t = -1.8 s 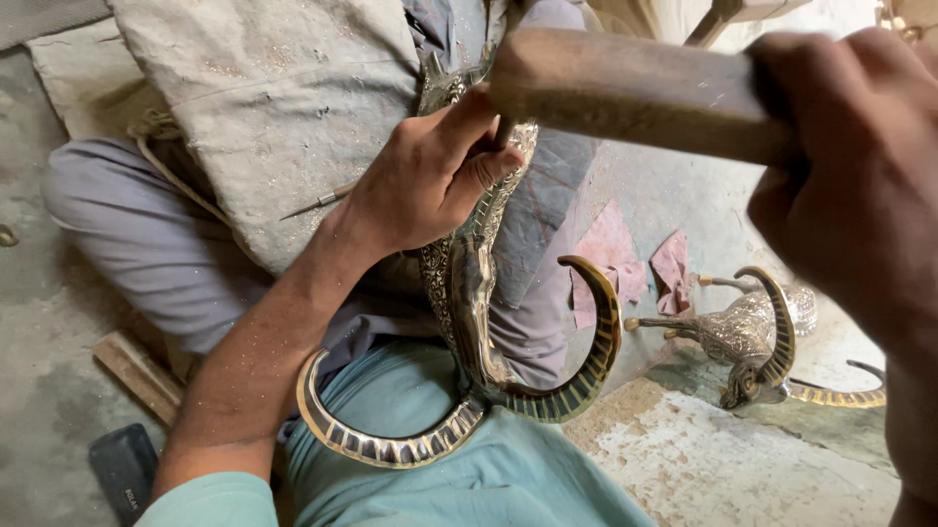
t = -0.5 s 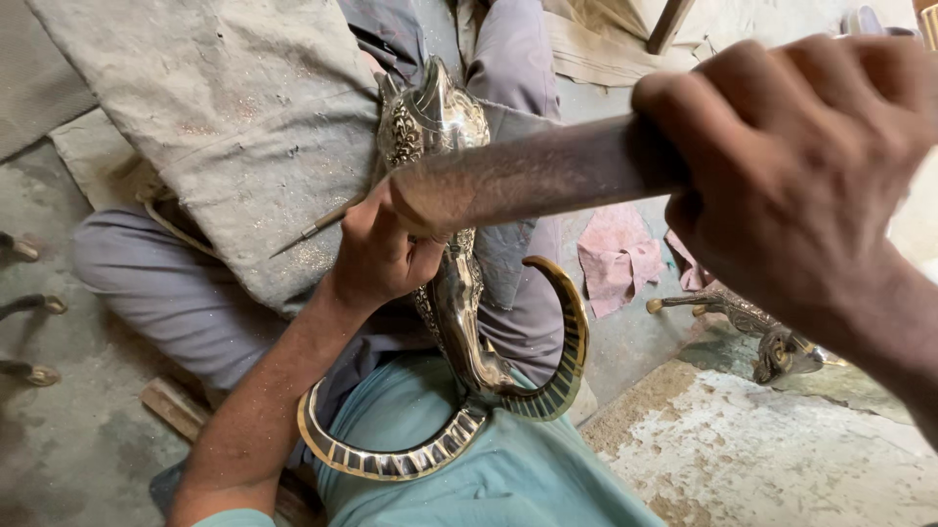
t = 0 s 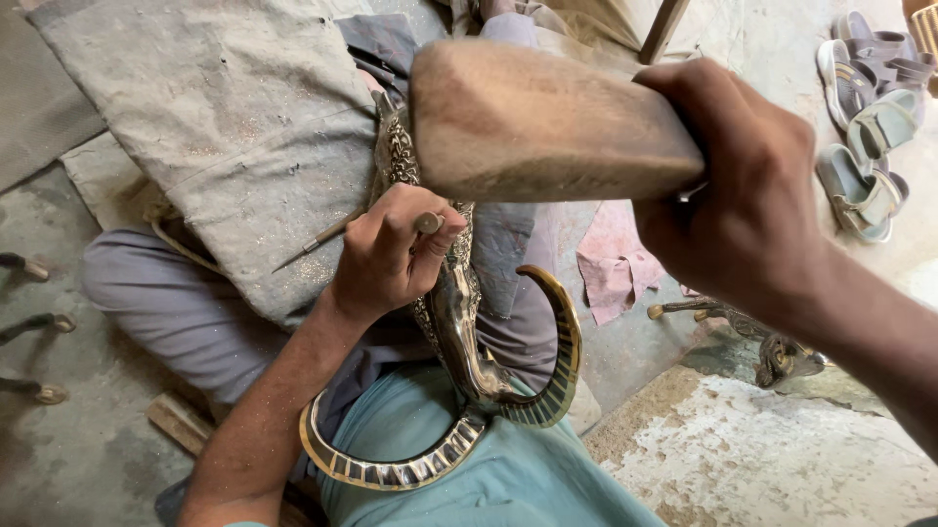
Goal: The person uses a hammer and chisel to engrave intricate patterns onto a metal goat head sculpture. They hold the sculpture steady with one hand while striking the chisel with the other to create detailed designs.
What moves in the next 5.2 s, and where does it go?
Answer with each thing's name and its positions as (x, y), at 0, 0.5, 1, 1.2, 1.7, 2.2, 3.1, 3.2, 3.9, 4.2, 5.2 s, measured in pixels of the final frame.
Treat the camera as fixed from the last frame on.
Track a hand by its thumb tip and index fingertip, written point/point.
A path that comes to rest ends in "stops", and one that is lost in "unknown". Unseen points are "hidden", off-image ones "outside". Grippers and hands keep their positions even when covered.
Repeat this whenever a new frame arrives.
wooden mallet bar: (586, 132) (602, 175) (589, 194) (591, 182) (596, 190) (603, 161) (620, 168) (611, 155) (579, 198) (596, 204) (595, 180)
round-headed metal chisel: (427, 227) hidden hidden hidden hidden (416, 207) (403, 218) (397, 227) hidden hidden hidden
engraved metal goat sculpture with curved horns: (451, 285) (448, 287) (449, 296) (452, 290) (450, 291) (434, 298) (431, 307) (438, 298) (450, 297) stops
left hand: (459, 224)/(434, 205) (448, 233)/(428, 196) (445, 231)/(425, 191) (441, 230)/(418, 186) (437, 229)/(431, 200) (447, 213)/(433, 190) (430, 220)/(418, 194) (439, 224)/(412, 209) (457, 257)/(422, 208) (442, 250)/(424, 204) (443, 239)/(429, 208)
right hand: (648, 141)/(634, 98) (652, 134)/(637, 109) (654, 154)/(641, 128) (642, 160)/(645, 133) (673, 151)/(664, 122) (704, 176)/(676, 147) (729, 189)/(706, 161) (705, 173)/(692, 154) (652, 159)/(643, 136) (655, 153)/(652, 143) (655, 155)/(642, 146)

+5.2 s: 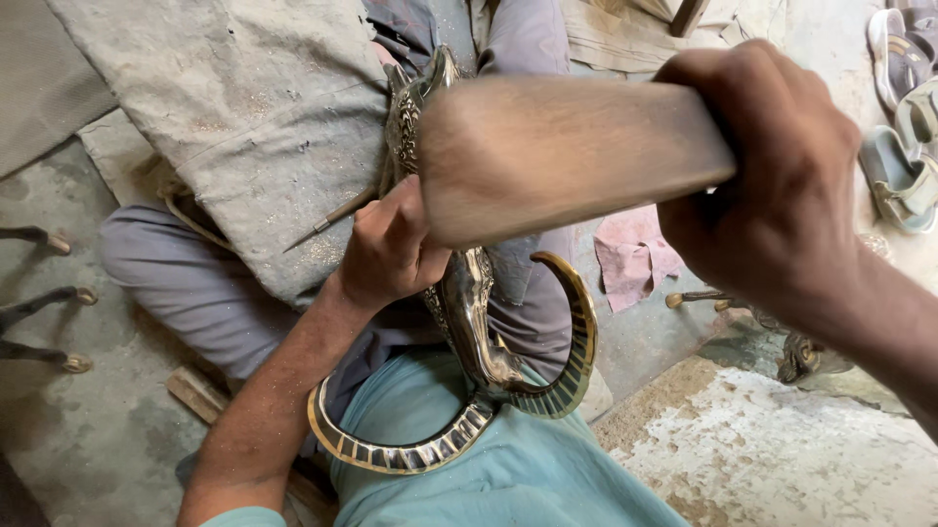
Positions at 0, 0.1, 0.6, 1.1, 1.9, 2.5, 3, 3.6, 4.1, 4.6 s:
wooden mallet bar: (608, 149) (600, 163) (593, 162) (607, 158) (635, 133) (595, 181) (583, 193) (580, 222) (592, 211) (598, 183)
engraved metal goat sculpture with curved horns: (465, 278) (463, 278) (456, 280) (449, 279) (444, 282) (457, 282) (461, 279) (471, 314) (466, 304) (462, 276)
left hand: (452, 217)/(435, 183) (458, 227)/(444, 213) (450, 223)/(443, 190) (462, 218)/(454, 187) (462, 220)/(432, 210) (459, 225)/(436, 194) (446, 235)/(434, 217) (452, 237)/(440, 212) (446, 236)/(434, 210) (458, 235)/(453, 199)
right hand: (674, 121)/(659, 110) (655, 129)/(653, 102) (663, 110)/(650, 96) (692, 122)/(667, 104) (700, 116)/(695, 113) (662, 142)/(667, 133) (661, 172)/(682, 151) (650, 185)/(671, 148) (680, 216)/(683, 147) (673, 161)/(665, 138)

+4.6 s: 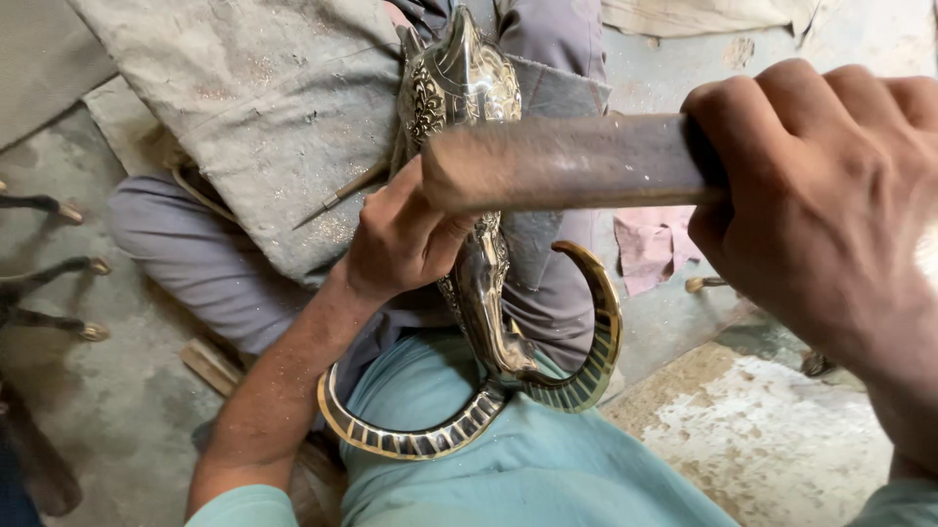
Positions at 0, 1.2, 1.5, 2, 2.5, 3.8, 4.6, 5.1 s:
wooden mallet bar: (630, 161) (613, 141) (626, 141) (622, 157) (635, 147) (649, 112) (629, 156) (775, 139)
round-headed metal chisel: hidden hidden hidden hidden hidden (280, 134) (502, 101) (546, 106)
left hand: (474, 215)/(469, 177) (476, 217)/(459, 195) (474, 218)/(455, 187) (481, 224)/(462, 199) (470, 225)/(474, 206) (330, 135)/(287, 118) (518, 150)/(512, 65) (534, 148)/(531, 95)
right hand: (717, 138)/(712, 111) (706, 99)/(721, 86) (716, 113)/(717, 84) (705, 127)/(706, 93) (711, 128)/(714, 78) (629, 185)/(671, 167) (588, 231)/(605, 193) (737, 173)/(765, 98)

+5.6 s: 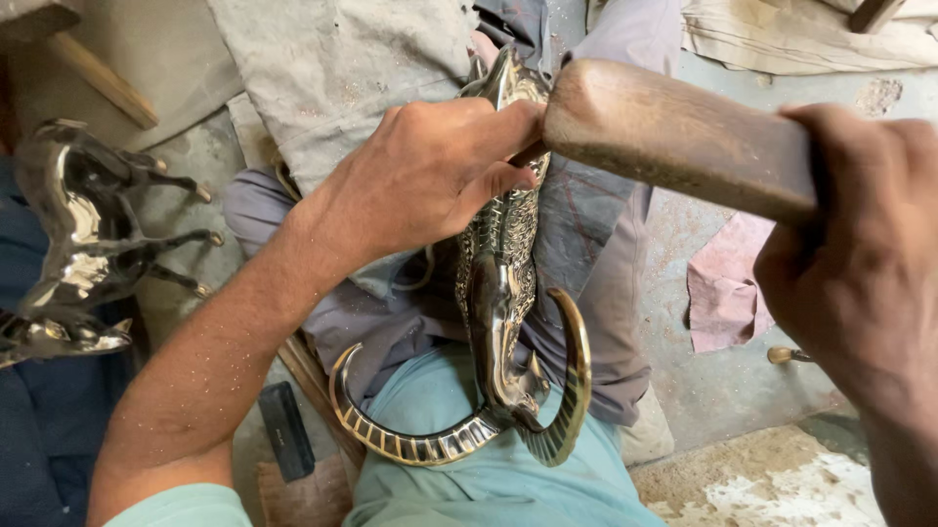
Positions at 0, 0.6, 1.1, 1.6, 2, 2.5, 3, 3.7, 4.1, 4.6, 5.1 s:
wooden mallet bar: (711, 143) (848, 121) (802, 147) (749, 126) (707, 110) (717, 54) (731, 108) (810, 52) (796, 83) (809, 108) (813, 20)
round-headed metal chisel: (528, 152) (545, 140) (538, 140) (524, 99) (513, 123) (503, 114) (509, 114) (525, 110) (535, 111) (502, 80) (517, 84)
engraved metal goat sculpture with curved horns: (497, 271) (509, 264) (497, 271) (490, 269) (482, 270) (489, 268) (492, 266) (492, 264) (490, 266) (478, 263) (480, 245)
left hand: (540, 180)/(543, 118) (538, 177)/(535, 125) (533, 174)/(533, 129) (528, 155)/(512, 76) (525, 158)/(508, 98) (515, 155)/(505, 98) (520, 153)/(492, 112) (520, 151)/(530, 94) (530, 152)/(543, 88) (522, 139)/(497, 73) (523, 141)/(514, 77)
right hand: (797, 208)/(808, 147) (784, 211)/(844, 130) (796, 245)/(810, 169) (780, 205)/(782, 134) (829, 159)/(820, 90) (747, 154)/(767, 59) (778, 159)/(795, 49) (799, 181)/(845, 75) (825, 196)/(858, 103) (826, 217)/(847, 125) (780, 147)/(795, 58)

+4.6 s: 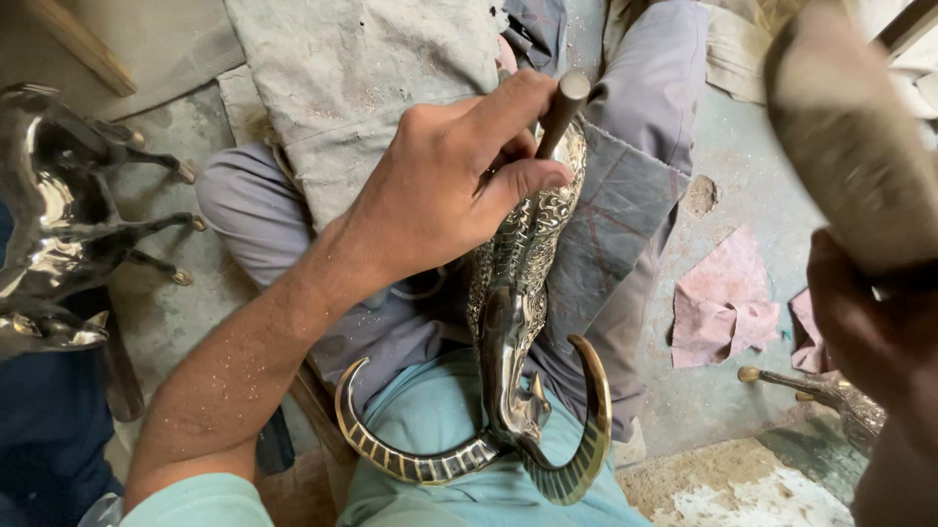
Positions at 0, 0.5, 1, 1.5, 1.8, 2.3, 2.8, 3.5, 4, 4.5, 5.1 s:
wooden mallet bar: (857, 154) (879, 65) (811, 242) (749, 150) (894, 143) (776, 171) (731, 176) (843, 120) (894, 129) (810, 137) (773, 139)
round-headed metal chisel: (558, 117) (574, 122) (595, 140) (581, 157) (591, 157) (587, 159) (573, 168) (590, 145) (605, 154) (599, 161) (599, 160)
engraved metal goat sculpture with curved horns: (509, 293) (513, 263) (507, 270) (541, 271) (554, 275) (557, 272) (544, 276) (535, 282) (565, 280) (575, 293) (576, 297)
left hand: (571, 179)/(555, 112) (574, 182)/(571, 115) (572, 187)/(582, 124) (577, 191)/(596, 128) (574, 196)/(589, 141) (574, 197)/(593, 139) (572, 190)/(586, 138) (578, 189)/(595, 118) (592, 197)/(602, 137) (587, 200)/(607, 152) (589, 193)/(610, 140)
right hand: (859, 265)/(896, 178) (822, 191)/(853, 103) (804, 205)/(825, 127) (804, 199)/(835, 119) (807, 207)/(844, 131) (828, 237)/(831, 176) (817, 216)/(822, 154) (782, 208)/(794, 169) (816, 182)/(848, 119) (814, 185)/(869, 115) (823, 210)/(836, 133)

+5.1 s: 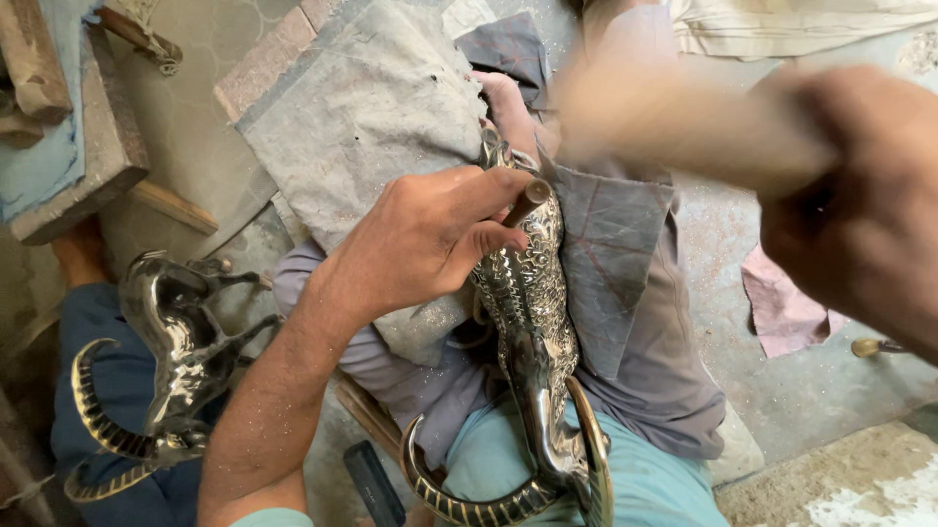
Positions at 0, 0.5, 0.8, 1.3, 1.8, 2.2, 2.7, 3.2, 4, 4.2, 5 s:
wooden mallet bar: (703, 129) (672, 98) (822, 63) (686, 146) (720, 110) (700, 124) (741, 242) (667, 201) (711, 217) (677, 217) (604, 244)
round-headed metal chisel: (525, 205) (483, 186) (503, 177) (514, 200) (519, 195) (514, 174) (425, 267) (458, 286) (461, 277) (462, 278) (469, 286)
engraved metal goat sculpture with curved horns: (535, 337) (503, 329) (494, 332) (521, 334) (551, 328) (554, 333) (488, 325) (468, 335) stops
left hand: (526, 236)/(527, 185) (504, 223)/(481, 173) (512, 230)/(499, 159) (520, 235)/(512, 177) (529, 228)/(513, 190) (518, 202)/(525, 172) (458, 291)/(431, 257) (483, 302)/(444, 269) (482, 298)/(445, 280) (482, 296)/(446, 274) (485, 300)/(453, 274)
right hand: (784, 185)/(761, 110) (769, 119)/(762, 58) (758, 129)/(754, 88) (783, 173)/(776, 128) (783, 197)/(794, 113) (787, 183)/(806, 111) (690, 275)/(718, 271) (723, 250)/(701, 188) (720, 229)/(670, 191) (705, 246)/(655, 208) (709, 268)/(653, 220)

